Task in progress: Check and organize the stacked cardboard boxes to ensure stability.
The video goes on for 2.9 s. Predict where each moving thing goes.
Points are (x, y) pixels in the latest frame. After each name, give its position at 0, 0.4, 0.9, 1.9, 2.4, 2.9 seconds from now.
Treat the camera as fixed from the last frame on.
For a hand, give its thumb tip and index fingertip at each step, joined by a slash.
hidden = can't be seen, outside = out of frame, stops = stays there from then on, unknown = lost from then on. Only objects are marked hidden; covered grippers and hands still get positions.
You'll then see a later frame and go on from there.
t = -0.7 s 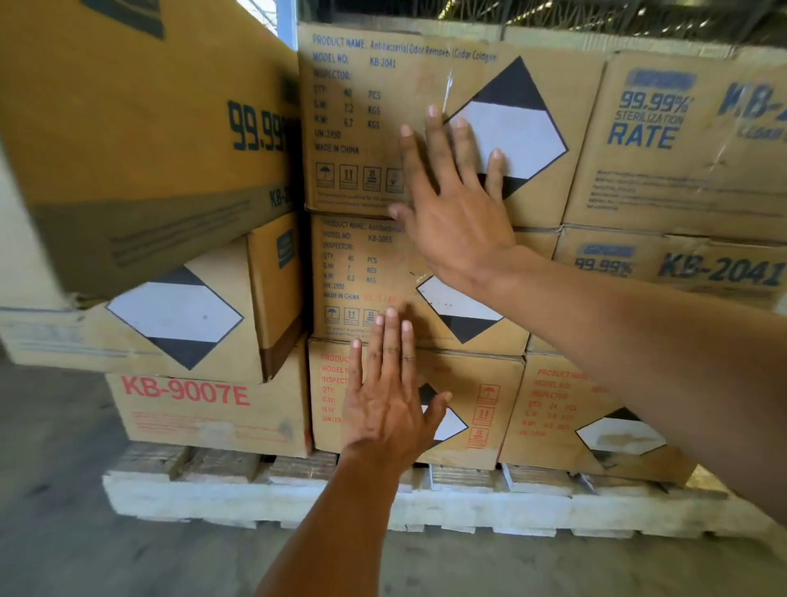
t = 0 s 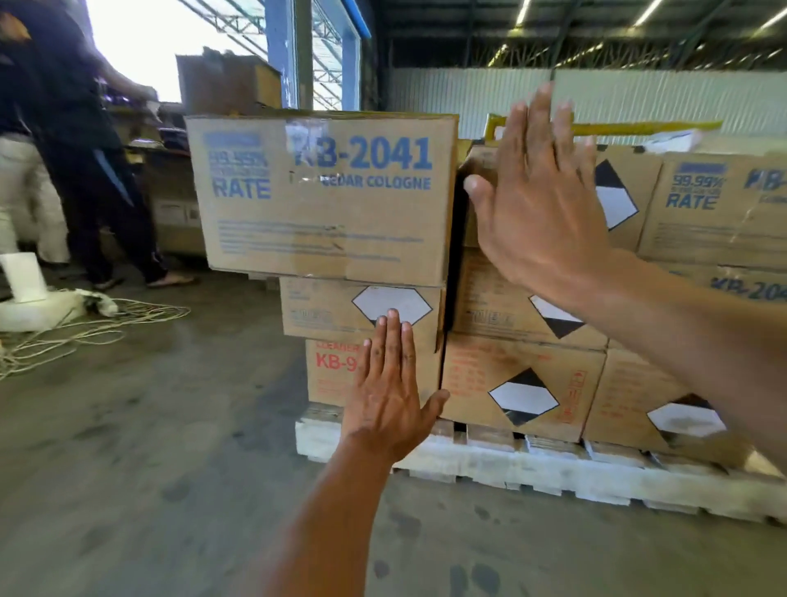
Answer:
large KB-2041 Cedar Cologne cardboard box: (322, 197) (322, 197) (377, 193) (399, 185) stops
cardboard box with black-and-white diamond label: (362, 313) (362, 313) (354, 316) (381, 289) stops
left hand: (442, 378)/(398, 320) (365, 379)/(342, 324) (373, 352)/(354, 305) (376, 340)/(367, 295) (374, 347)/(369, 303) (373, 347)/(369, 305)
right hand: (475, 173)/(525, 102) (270, 209)/(303, 133) (299, 237)/(303, 171) (346, 216)/(352, 172) (350, 214)/(356, 173) (353, 218)/(358, 175)

